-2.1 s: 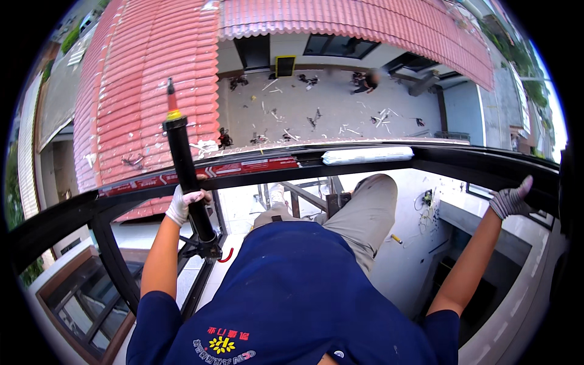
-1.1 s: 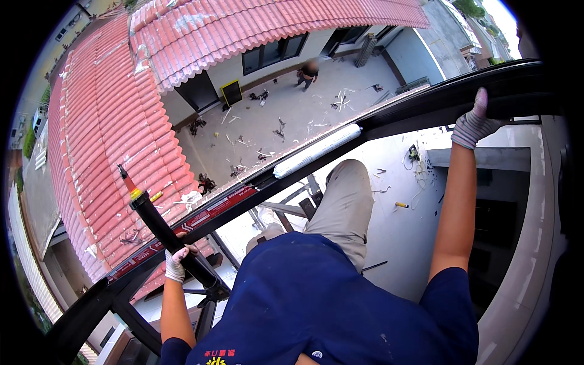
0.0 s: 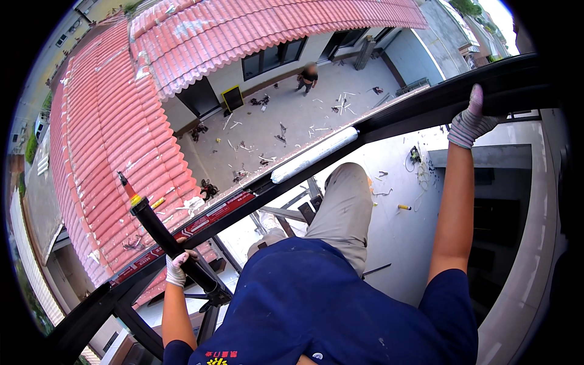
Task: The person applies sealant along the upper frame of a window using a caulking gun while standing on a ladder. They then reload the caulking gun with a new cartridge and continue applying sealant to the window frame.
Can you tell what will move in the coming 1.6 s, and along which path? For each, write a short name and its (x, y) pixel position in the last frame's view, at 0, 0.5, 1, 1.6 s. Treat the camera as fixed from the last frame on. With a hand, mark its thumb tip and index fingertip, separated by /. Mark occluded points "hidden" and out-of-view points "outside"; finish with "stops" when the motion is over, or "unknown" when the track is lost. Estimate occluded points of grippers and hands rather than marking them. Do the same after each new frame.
right hand: (475, 85)/(502, 94) (474, 86)/(503, 95) (476, 86)/(503, 94) (476, 79)/(493, 84)

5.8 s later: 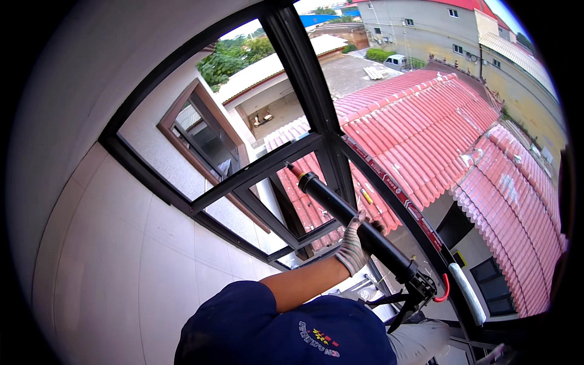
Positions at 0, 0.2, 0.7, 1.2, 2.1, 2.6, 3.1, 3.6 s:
black caulking gun: (361, 230) (380, 230) (412, 247) (428, 262) (448, 294) (461, 297) (454, 309) (431, 333)
left hand: (362, 211)/(369, 220) (377, 212)/(383, 222) (422, 232)/(429, 240) (439, 244)/(449, 252) (453, 266)/(459, 274) (470, 302)/(471, 306) (468, 275)/(472, 277) (433, 256)/(433, 264)
right hand: (494, 341)/(509, 345) (446, 344)/(457, 336) (417, 339)/(432, 326) (427, 349)/(433, 340) outside/(442, 362) outside outside outside

